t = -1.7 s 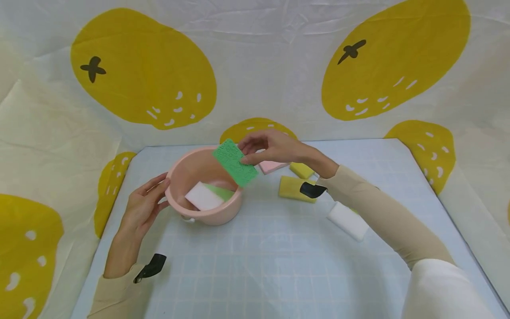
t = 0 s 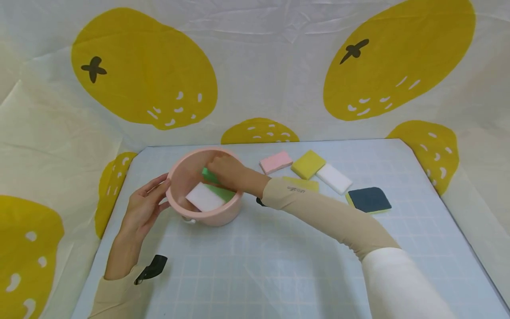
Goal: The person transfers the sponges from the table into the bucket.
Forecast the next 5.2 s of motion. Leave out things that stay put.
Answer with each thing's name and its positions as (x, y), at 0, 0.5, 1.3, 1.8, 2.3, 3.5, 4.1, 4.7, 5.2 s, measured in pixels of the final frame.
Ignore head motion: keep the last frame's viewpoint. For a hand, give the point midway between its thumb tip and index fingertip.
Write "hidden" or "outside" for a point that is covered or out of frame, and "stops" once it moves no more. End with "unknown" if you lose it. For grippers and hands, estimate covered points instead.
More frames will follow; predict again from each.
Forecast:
dark green sponge: (213, 176) (218, 184) (224, 183) stops
large pale yellow sponge: (301, 184) (301, 184) (301, 184) (301, 184) (301, 184) (301, 184) (300, 190) (304, 197) (299, 192)
right hand: (207, 177) (211, 176) (220, 160) (244, 152) (268, 158) (293, 179) (292, 185) (296, 186) (297, 180)

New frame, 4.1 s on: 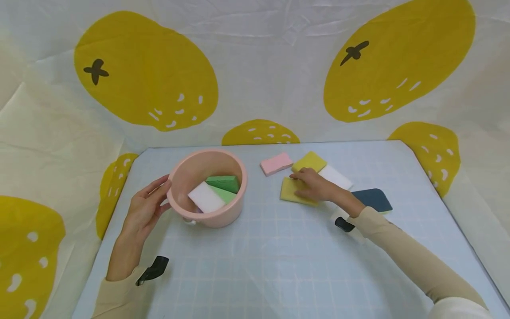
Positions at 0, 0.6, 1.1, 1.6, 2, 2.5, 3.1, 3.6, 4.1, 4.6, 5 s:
large pale yellow sponge: (300, 191) (303, 197) (299, 192) (291, 180) (282, 173) (262, 164) (229, 166) (208, 183) (209, 194) stops
right hand: (293, 186) (297, 187) (297, 181) (293, 169) (286, 158) (264, 149) (232, 151) (207, 170) (203, 184) (204, 179) (213, 168)

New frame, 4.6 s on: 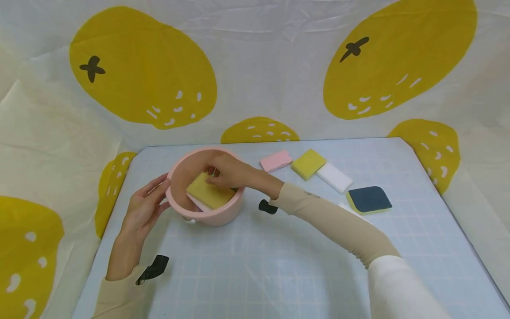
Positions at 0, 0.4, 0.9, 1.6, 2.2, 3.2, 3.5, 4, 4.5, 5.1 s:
right hand: (203, 178) (212, 166) (238, 153) (261, 151) (269, 153) (270, 161) (270, 167) (272, 168) (275, 165) (279, 162)

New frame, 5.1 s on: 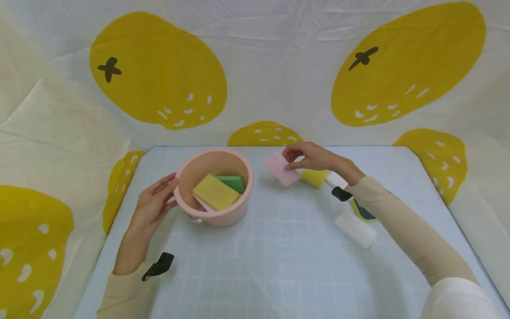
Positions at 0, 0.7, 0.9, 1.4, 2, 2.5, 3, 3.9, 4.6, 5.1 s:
pink sponge: (282, 169) (274, 162) (267, 159) (242, 152) (227, 160) (226, 168) (226, 174) (223, 177) stops
right hand: (285, 166) (280, 158) (274, 154) (248, 145) (226, 154) (219, 163) (217, 168) (240, 154) (273, 151) (293, 152)

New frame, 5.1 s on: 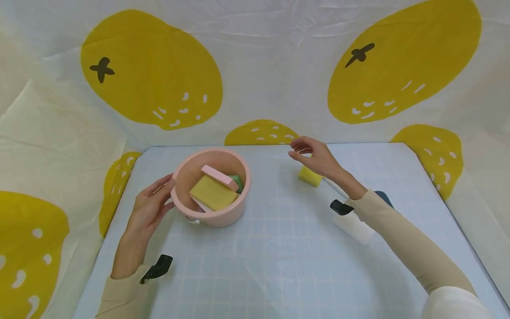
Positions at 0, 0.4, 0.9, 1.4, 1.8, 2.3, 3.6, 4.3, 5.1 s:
bright yellow sponge: (312, 175) (312, 175) (312, 175) (312, 175) (308, 168) (309, 171) (285, 158) (249, 158) (212, 180)
right hand: (290, 150) (305, 152) (314, 155) (320, 160) (320, 163) (317, 161) (293, 143) (256, 142) (215, 164)

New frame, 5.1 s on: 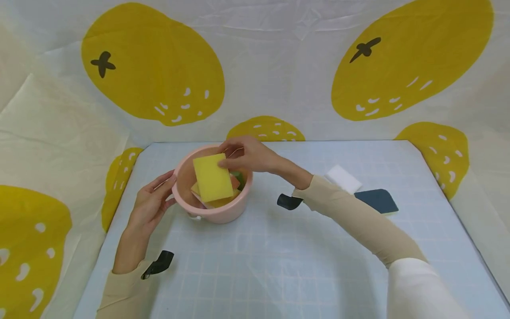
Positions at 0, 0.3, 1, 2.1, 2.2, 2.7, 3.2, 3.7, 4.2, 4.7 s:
bright yellow sponge: (213, 177) (205, 185) stops
right hand: (216, 160) (203, 168) (199, 169) (254, 162) (260, 163) (286, 173) (316, 183) (340, 202) (348, 215) (345, 217)

